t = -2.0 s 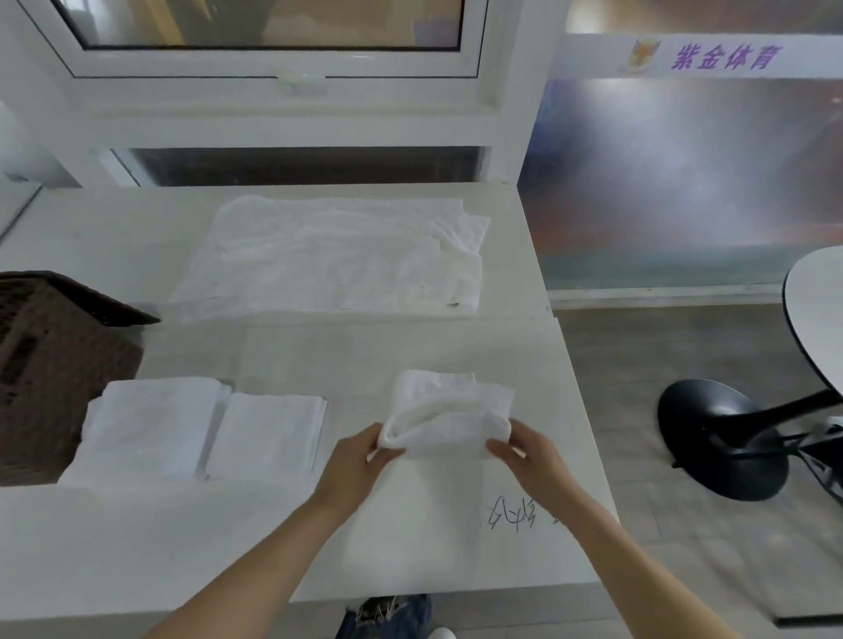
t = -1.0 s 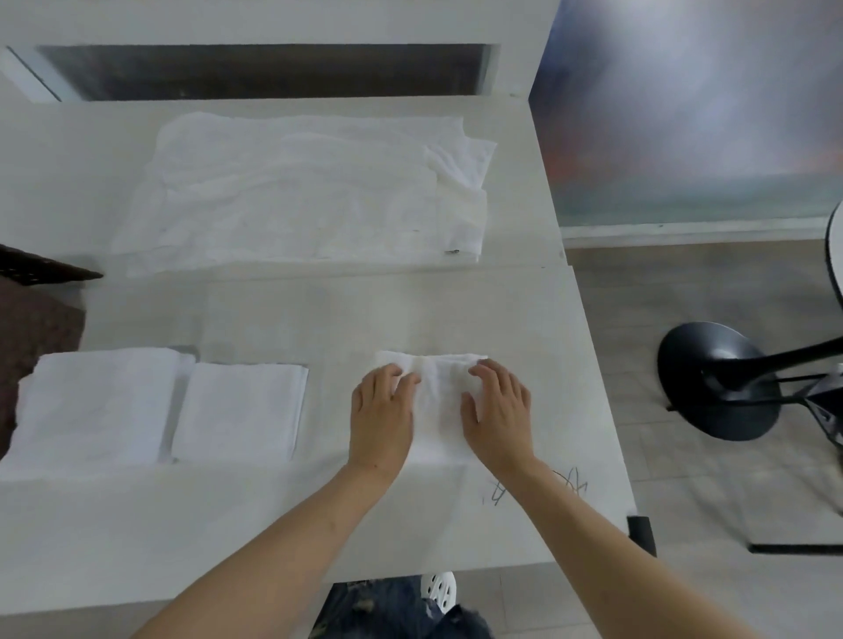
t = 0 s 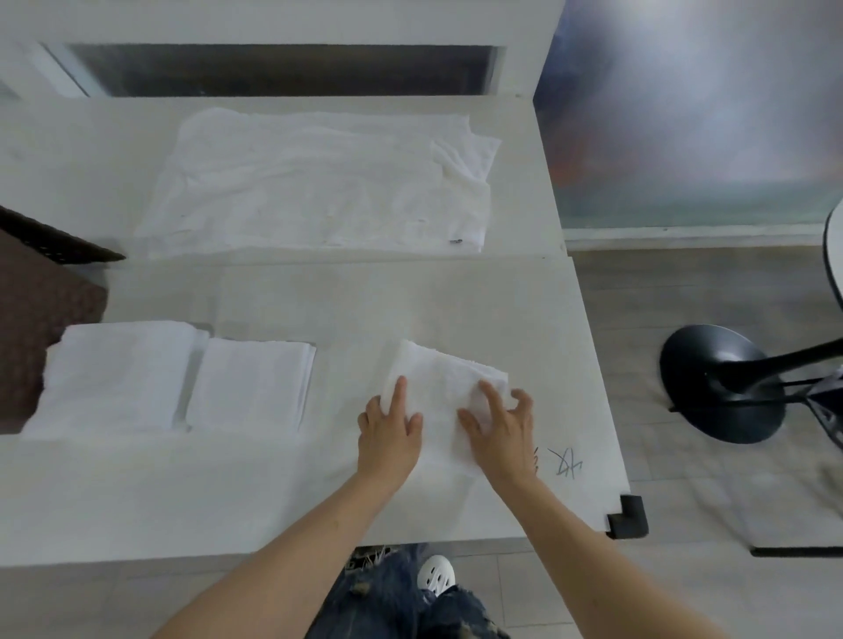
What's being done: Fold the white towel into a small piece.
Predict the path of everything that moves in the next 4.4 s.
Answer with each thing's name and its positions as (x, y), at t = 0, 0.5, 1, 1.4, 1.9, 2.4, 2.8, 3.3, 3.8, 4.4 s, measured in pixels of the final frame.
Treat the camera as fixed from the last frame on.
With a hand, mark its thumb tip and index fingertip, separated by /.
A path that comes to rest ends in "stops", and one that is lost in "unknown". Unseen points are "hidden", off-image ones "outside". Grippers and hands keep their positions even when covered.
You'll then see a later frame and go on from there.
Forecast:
small white towel: (445, 404) (415, 454) (286, 419) (255, 367) (251, 378) (251, 376) (254, 386) stops
left hand: (415, 414)/(400, 379) (377, 467)/(362, 429) (228, 441)/(214, 402) (198, 392)/(190, 355) (200, 401)/(195, 391) (218, 394)/(231, 362) (272, 321)/(272, 297) (371, 253)/(368, 238) (419, 220)/(421, 212) (392, 181)/(396, 192)
right hand: (464, 413)/(481, 386) (445, 461)/(457, 425) (316, 431)/(316, 387) (284, 396)/(289, 355) (287, 390)/(287, 352) (262, 389)/(279, 355) (342, 312)/(349, 296) (448, 225)/(449, 215) (465, 233)/(459, 220) (417, 208)/(422, 171)

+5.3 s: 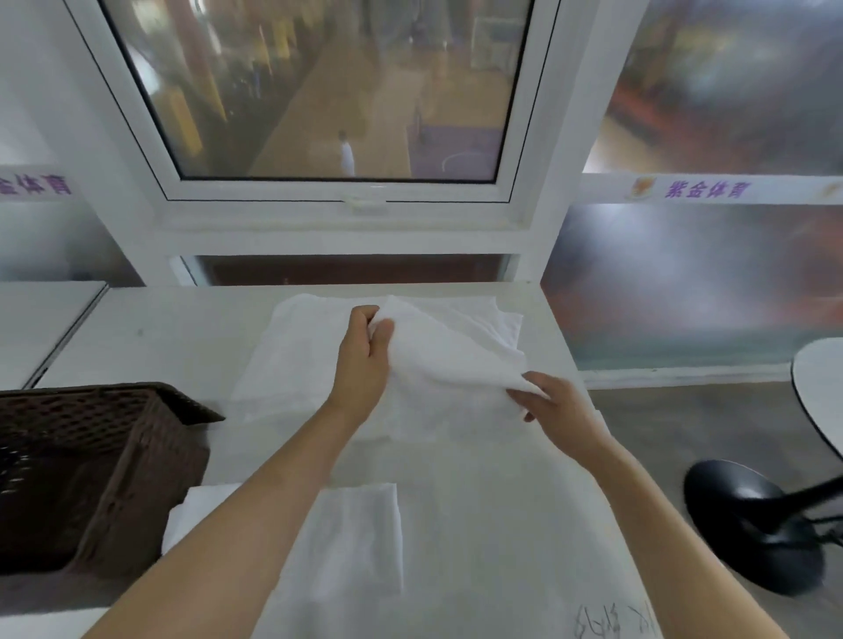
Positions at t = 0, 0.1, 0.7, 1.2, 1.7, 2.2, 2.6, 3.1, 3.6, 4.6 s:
small white towel: (428, 369) (440, 385) (496, 361) (533, 434) (538, 597) (527, 571) (507, 544) (505, 546) (501, 542) (526, 577)
left hand: (386, 321)/(388, 319) (385, 316)/(388, 318) (425, 257)/(419, 264) (470, 390)/(461, 402) (481, 635)/outside (466, 541)/(465, 554) (446, 478)/(445, 482) (453, 513)/(454, 497) (474, 599)/(477, 590) (475, 560)/(473, 555)
right hand: (512, 390)/(510, 400) (532, 373)/(527, 392) (603, 277)/(607, 301) (661, 408)/(676, 433) (657, 619)/(654, 626) (610, 534)/(645, 555) (562, 474)/(570, 490) (545, 496)/(548, 475) (570, 591)/(558, 570) (603, 562)/(602, 560)

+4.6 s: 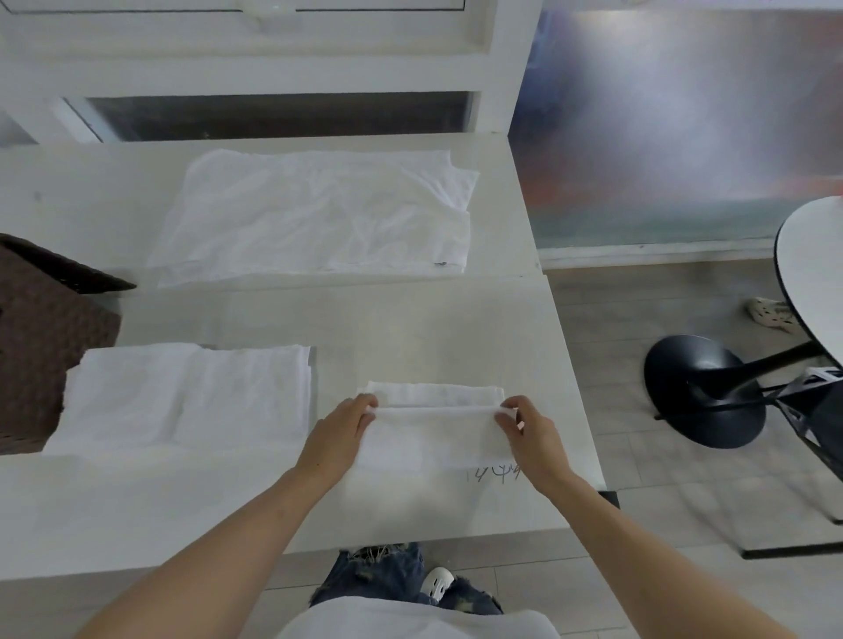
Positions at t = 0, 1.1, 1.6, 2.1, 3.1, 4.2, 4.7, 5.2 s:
small white towel: (435, 428) (432, 418) (426, 428) (434, 381) (428, 400) (428, 402) (433, 411) (436, 459)
left hand: (372, 412)/(374, 408) (374, 429)/(406, 400) (399, 399)/(376, 395) (422, 350)/(422, 334) (399, 399)/(392, 398) (424, 411)/(423, 375) (415, 397)/(409, 370) (414, 450)/(395, 423)
right hand: (503, 413)/(503, 412) (454, 410)/(464, 396) (449, 413)/(461, 412) (462, 334)/(445, 345) (458, 395)/(465, 400) (440, 411)/(443, 377) (450, 421)/(467, 409) (458, 451)/(459, 437)

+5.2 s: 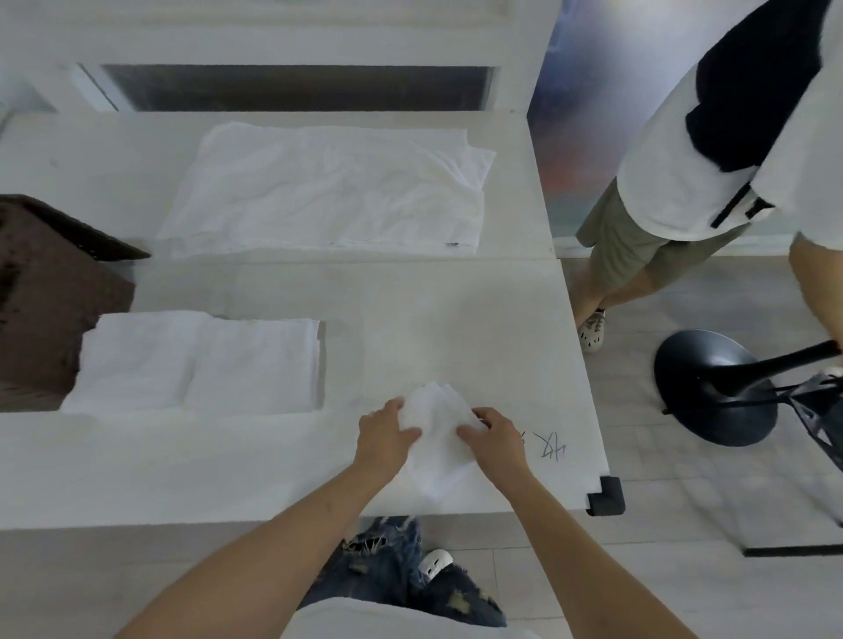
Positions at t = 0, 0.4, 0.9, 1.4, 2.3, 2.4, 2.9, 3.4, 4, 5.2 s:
small white towel: (440, 436) (377, 403) (253, 364) (251, 361) (249, 360) (255, 361) (263, 364) stops
left hand: (419, 426)/(401, 399) (345, 406)/(328, 378) (209, 377)/(191, 351) (206, 369)/(195, 345) (222, 361)/(223, 333) (239, 369)/(243, 336) (254, 389)/(250, 351) (250, 347)/(254, 329) (371, 259)/(373, 244) (410, 217)/(423, 205)
right hand: (462, 428)/(464, 415) (408, 396)/(403, 376) (266, 334)/(267, 317) (257, 362)/(266, 335) (248, 370)/(266, 326) (251, 381)/(267, 327) (259, 394)/(280, 345) (307, 341)/(306, 330) (440, 254)/(437, 246) (460, 179)/(452, 181)

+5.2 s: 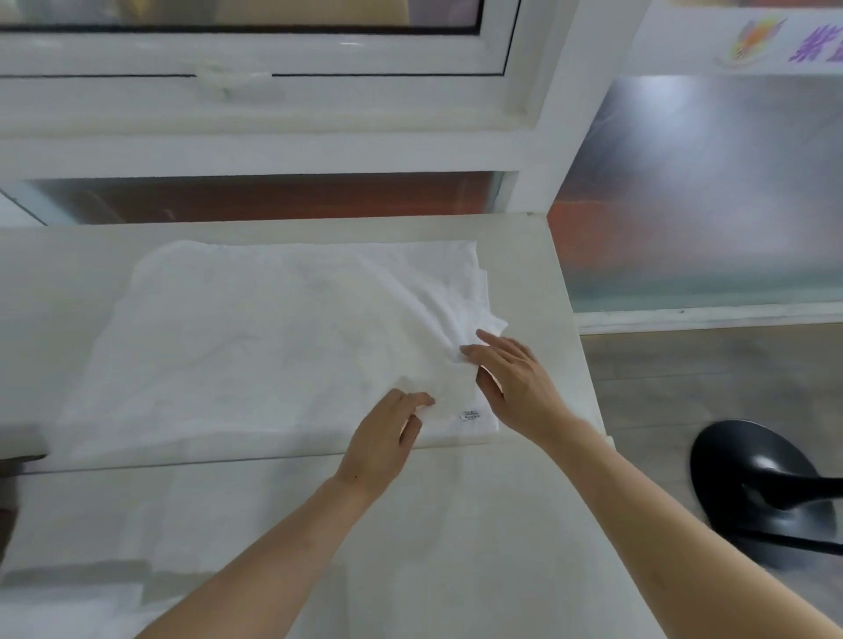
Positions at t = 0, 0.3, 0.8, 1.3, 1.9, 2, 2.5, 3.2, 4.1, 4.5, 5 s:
larger white towel: (290, 345) (286, 356) (229, 422) (170, 461) (157, 462) (155, 467) (150, 484) outside (396, 285) (445, 204) outside
left hand: (412, 417)/(430, 399) (346, 449)/(368, 435) (275, 638)/(268, 619) outside outside outside outside unknown
right hand: (483, 365)/(469, 361) (436, 428)/(430, 423) (366, 594)/(368, 582) outside outside outside outside unknown

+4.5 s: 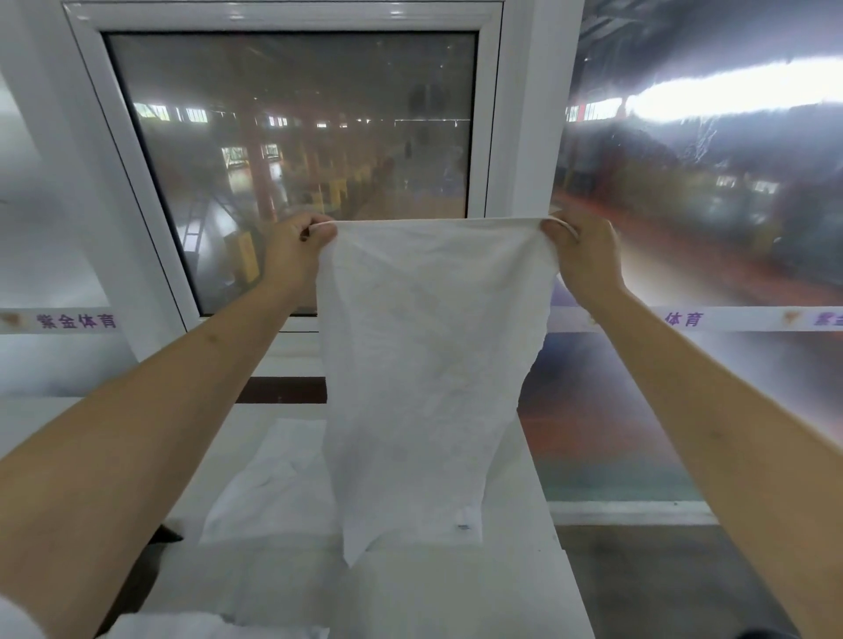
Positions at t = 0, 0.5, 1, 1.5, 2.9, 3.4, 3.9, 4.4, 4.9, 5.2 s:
larger white towel: (428, 369) (440, 522) outside outside outside outside outside outside outside outside
left hand: (329, 232)/(335, 233) (306, 389)/(316, 397) outside outside (358, 566)/(357, 573) (374, 611)/(377, 587) outside/(430, 620) outside outside outside
right hand: (551, 221)/(540, 233) (629, 376)/(609, 382) outside outside (503, 575)/(506, 581) (489, 623)/(490, 594) outside/(487, 611) outside outside outside

